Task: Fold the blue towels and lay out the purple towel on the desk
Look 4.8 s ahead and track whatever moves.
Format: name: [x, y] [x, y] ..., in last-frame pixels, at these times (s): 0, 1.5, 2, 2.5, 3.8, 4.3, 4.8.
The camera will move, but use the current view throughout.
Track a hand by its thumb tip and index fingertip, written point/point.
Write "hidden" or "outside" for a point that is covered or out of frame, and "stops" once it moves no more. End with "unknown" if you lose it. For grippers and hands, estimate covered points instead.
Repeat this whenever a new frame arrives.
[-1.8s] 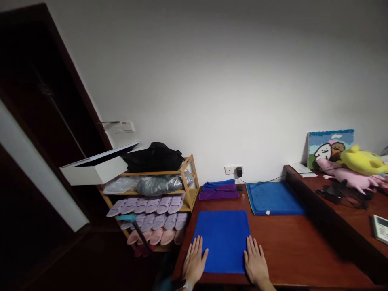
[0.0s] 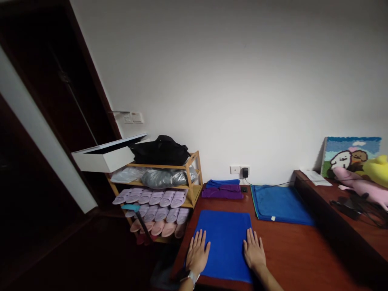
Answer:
left hand: [209, 243]/[206, 230] [210, 222]/[207, 213] [214, 220]/[213, 210] [233, 220]/[233, 211] [208, 226]/[206, 216] [206, 227]/[204, 217] [244, 243]/[245, 228]
right hand: [245, 241]/[248, 230] [242, 224]/[245, 215] [242, 221]/[246, 213] [243, 223]/[245, 214] [243, 222]/[246, 214] [244, 233]/[246, 223] [244, 245]/[245, 232]

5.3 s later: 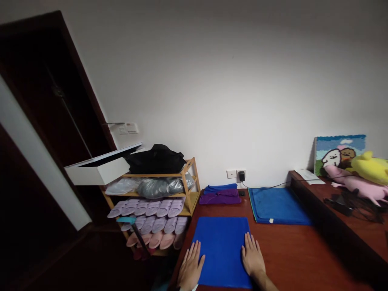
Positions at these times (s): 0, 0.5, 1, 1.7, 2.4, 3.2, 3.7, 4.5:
left hand: [207, 254]/[204, 239] [202, 264]/[203, 247] [247, 270]/[248, 252] [211, 272]/[207, 255] [243, 253]/[243, 237] [207, 247]/[201, 234] [233, 237]/[232, 224] [209, 233]/[204, 224]
right hand: [245, 246]/[247, 234] [247, 257]/[249, 243] [245, 270]/[246, 254] [248, 271]/[250, 255] [246, 256]/[247, 241] [244, 239]/[247, 228] [243, 239]/[246, 228] [243, 230]/[246, 222]

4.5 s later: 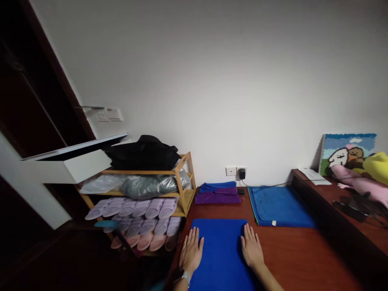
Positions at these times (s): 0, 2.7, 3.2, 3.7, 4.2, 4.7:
royal blue towel: [220, 254] outside [323, 249] [285, 196] [288, 196] [283, 168]
left hand: [203, 239]/[198, 228] [210, 290]/[215, 277] [266, 199]/[265, 197] [262, 203]/[265, 205] [262, 190]/[262, 190] [260, 163]/[260, 161]
right hand: [242, 235]/[245, 225] outside [350, 203]/[338, 199] [314, 205]/[309, 203] [315, 191]/[311, 188] [308, 161]/[304, 159]

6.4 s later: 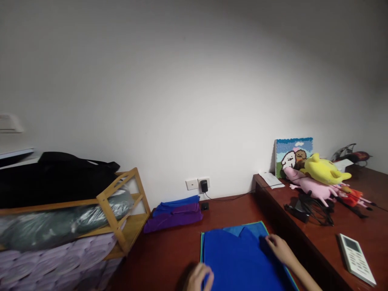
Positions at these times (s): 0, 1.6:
left hand: [211, 270]/[214, 271] [221, 290]/[223, 268]
right hand: [266, 240]/[265, 243] [261, 251]/[260, 237]

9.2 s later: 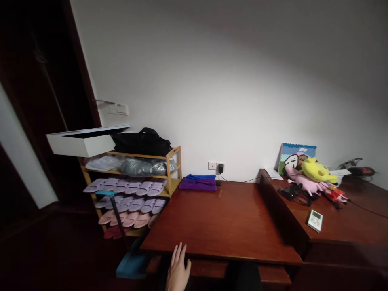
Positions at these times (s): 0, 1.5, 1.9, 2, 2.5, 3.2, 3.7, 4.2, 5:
royal blue towel: hidden [197, 183] [196, 182] [194, 176] [196, 177] [233, 215] [230, 212] [226, 233] [216, 234]

